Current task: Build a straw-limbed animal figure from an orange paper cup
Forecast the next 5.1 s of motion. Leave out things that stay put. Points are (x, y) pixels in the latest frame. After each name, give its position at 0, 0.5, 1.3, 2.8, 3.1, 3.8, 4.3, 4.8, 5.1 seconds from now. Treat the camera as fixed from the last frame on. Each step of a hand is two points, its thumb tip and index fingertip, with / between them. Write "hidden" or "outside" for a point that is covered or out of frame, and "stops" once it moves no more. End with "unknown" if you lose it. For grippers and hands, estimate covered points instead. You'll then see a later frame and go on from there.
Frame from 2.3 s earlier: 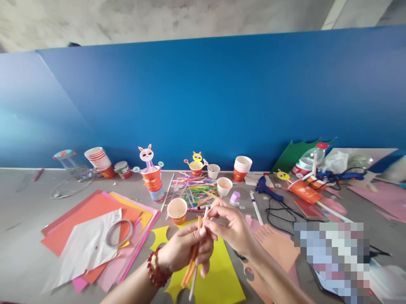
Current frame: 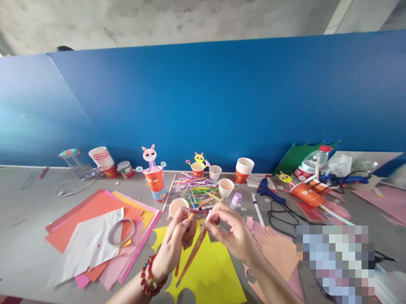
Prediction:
left hand: (189, 216)/(191, 227) (196, 221)/(200, 228) (199, 223)/(201, 232) (198, 223)/(202, 230) (202, 225)/(203, 229) (199, 221)/(198, 223) (198, 219)/(198, 220) (203, 225)/(202, 227) (204, 227)/(200, 226)
right hand: (207, 222)/(210, 230) (208, 220)/(211, 228) (207, 220)/(210, 226) (207, 219)/(211, 225) (207, 220)/(210, 225) (205, 221)/(209, 228) (205, 221)/(208, 227) (207, 221)/(210, 228) (205, 224)/(204, 217)

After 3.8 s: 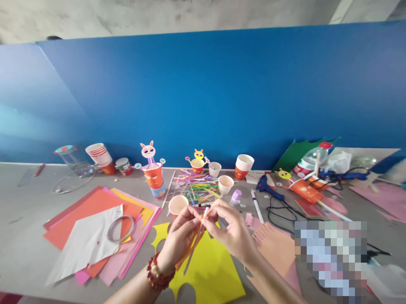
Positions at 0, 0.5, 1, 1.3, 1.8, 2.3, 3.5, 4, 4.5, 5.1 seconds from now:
bundle of orange and white straws: (195, 240) (195, 240) (195, 242) (193, 240) (192, 237) (194, 238) (200, 221) (203, 217) (203, 216) (200, 215)
small clear tape roll: hidden hidden hidden (214, 218) (215, 222) (218, 226) (214, 226) (210, 228) (211, 228) (208, 231)
left hand: (199, 218)/(198, 220) (198, 216)/(198, 217) (204, 222)/(202, 224) (205, 224)/(200, 223) (202, 224)/(199, 223) (202, 223)/(202, 224) (198, 226)/(206, 214) (196, 224)/(205, 213) (195, 223)/(205, 213) (194, 220)/(200, 216)
right hand: (205, 218)/(209, 225) (205, 218)/(209, 224) (207, 218)/(210, 225) (206, 221)/(204, 214) (218, 225)/(213, 218) (211, 223)/(209, 226) (208, 225)/(206, 219) (205, 226)/(208, 221) (204, 229)/(205, 223) (198, 230)/(207, 229)

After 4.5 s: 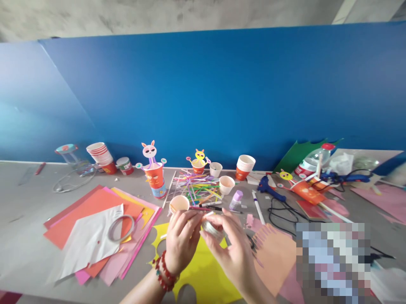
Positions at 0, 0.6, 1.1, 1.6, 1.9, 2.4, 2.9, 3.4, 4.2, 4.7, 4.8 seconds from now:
bundle of orange and white straws: (205, 217) (201, 216) (194, 210) (195, 209) (199, 217) (199, 216) (200, 213) (194, 210) (201, 215) (197, 213) (197, 213)
small clear tape roll: (213, 230) (210, 232) (208, 229) (211, 232) (213, 230) (208, 233) (204, 236) (198, 240) (199, 250) (198, 240) (199, 240)
left hand: (196, 224)/(206, 214) (196, 221)/(201, 217) (189, 217)/(194, 212) (193, 217)/(194, 210) (196, 219)/(198, 218) (197, 214)/(198, 216) (197, 217)/(199, 215) (191, 213)/(192, 216) (200, 219)/(199, 223) (195, 213)/(195, 218) (195, 213)/(196, 218)
right hand: (205, 231)/(206, 224) (200, 231)/(208, 230) (205, 230)/(204, 223) (205, 224)/(203, 229) (207, 222)/(206, 230) (208, 212)/(208, 221) (210, 218)/(209, 225) (203, 237)/(200, 231) (207, 212)/(203, 215) (197, 247)/(206, 249) (198, 245)/(207, 250)

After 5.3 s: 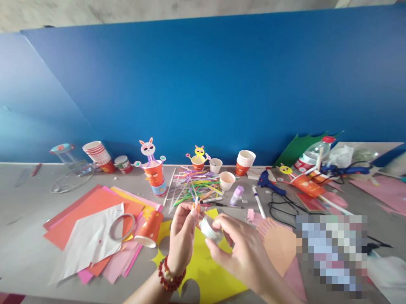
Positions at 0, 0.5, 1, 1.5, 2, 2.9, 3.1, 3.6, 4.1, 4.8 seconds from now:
bundle of orange and white straws: (197, 211) (198, 224) (198, 225) (199, 226) (198, 225) (195, 220) (194, 220) (194, 220) (194, 219) (198, 221)
small clear tape roll: (211, 228) (214, 217) (214, 212) stops
left hand: (196, 210)/(195, 212) (195, 209)/(196, 212) (196, 210)/(196, 211) (196, 210)/(197, 212) (195, 209)/(195, 210) (194, 208)/(193, 211) (194, 206)/(193, 211) (195, 206)/(193, 207) stops
right hand: (214, 236)/(217, 237) (211, 222)/(218, 223) (212, 219)/(219, 221) (213, 216)/(218, 218) (212, 217)/(218, 219) (211, 219)/(216, 220) (210, 219)/(216, 221) (210, 221)/(215, 220) (212, 221)/(216, 220) (212, 217)/(217, 217)

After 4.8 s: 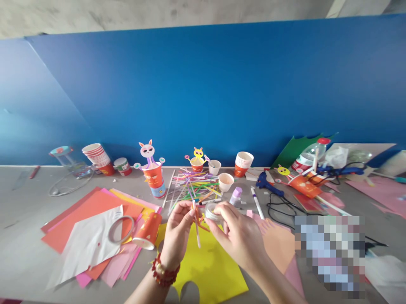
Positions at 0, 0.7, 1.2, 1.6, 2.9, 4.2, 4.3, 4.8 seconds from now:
bundle of orange and white straws: (197, 222) (199, 226) (197, 225) (198, 227) (196, 233) (199, 237) (199, 238) (195, 238)
left hand: (193, 209)/(194, 208) (195, 211)/(194, 211) (196, 213)/(200, 209) (198, 214)/(201, 207) (196, 211)/(199, 212) (202, 214)/(201, 218) (201, 213)/(201, 218) (199, 212)/(198, 217)
right hand: (210, 217)/(215, 218) (208, 216)/(214, 219) (208, 218)/(212, 220) (210, 225)/(210, 220) (212, 220)/(211, 216) (217, 217)/(213, 212) (217, 217)/(213, 211) (231, 216)/(228, 210)

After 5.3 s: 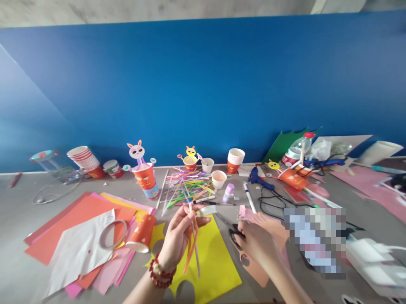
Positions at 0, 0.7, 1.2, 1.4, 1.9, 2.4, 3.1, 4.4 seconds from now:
small clear tape roll: (209, 210) (206, 205) (207, 207) (206, 206) (206, 207) (217, 225) (213, 220) (212, 218)
black-handled scissors: (235, 236) (215, 257) (212, 251) (212, 249) (213, 249) (228, 228) (223, 228) (218, 226)
left hand: (192, 212)/(194, 214) (190, 211)/(191, 210) (191, 213)/(193, 213) (192, 213)/(193, 214) (191, 213)/(192, 216) (199, 220)/(200, 226) stops
right hand: (241, 232)/(241, 235) (212, 267)/(219, 267) (210, 261)/(218, 262) (208, 258)/(219, 262) (211, 259)/(221, 264) (217, 233)/(223, 219) (217, 234)/(221, 220) (218, 234)/(218, 218)

